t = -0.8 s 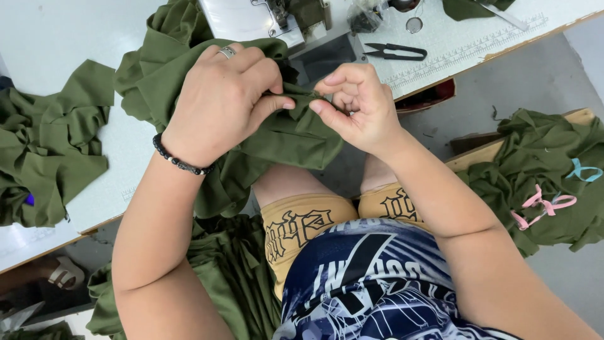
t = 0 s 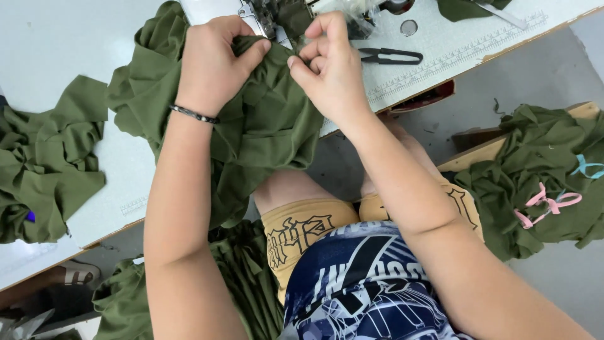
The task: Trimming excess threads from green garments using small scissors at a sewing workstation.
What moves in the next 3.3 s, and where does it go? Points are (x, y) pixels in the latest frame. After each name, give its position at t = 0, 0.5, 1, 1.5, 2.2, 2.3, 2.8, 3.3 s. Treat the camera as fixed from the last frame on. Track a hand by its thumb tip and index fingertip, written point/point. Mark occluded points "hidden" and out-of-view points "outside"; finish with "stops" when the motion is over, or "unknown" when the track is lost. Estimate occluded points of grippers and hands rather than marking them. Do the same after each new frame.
olive green garment: (231, 109) (227, 99) (222, 96) (229, 103) (228, 110) (227, 111) (223, 107) (223, 104)
right hand: (293, 60)/(313, 39) (279, 48)/(304, 39) (289, 82)/(315, 61) (274, 106)/(278, 94) (286, 97)/(309, 82) (292, 96)/(304, 87) (287, 97)/(287, 88) (283, 86)/(313, 103)

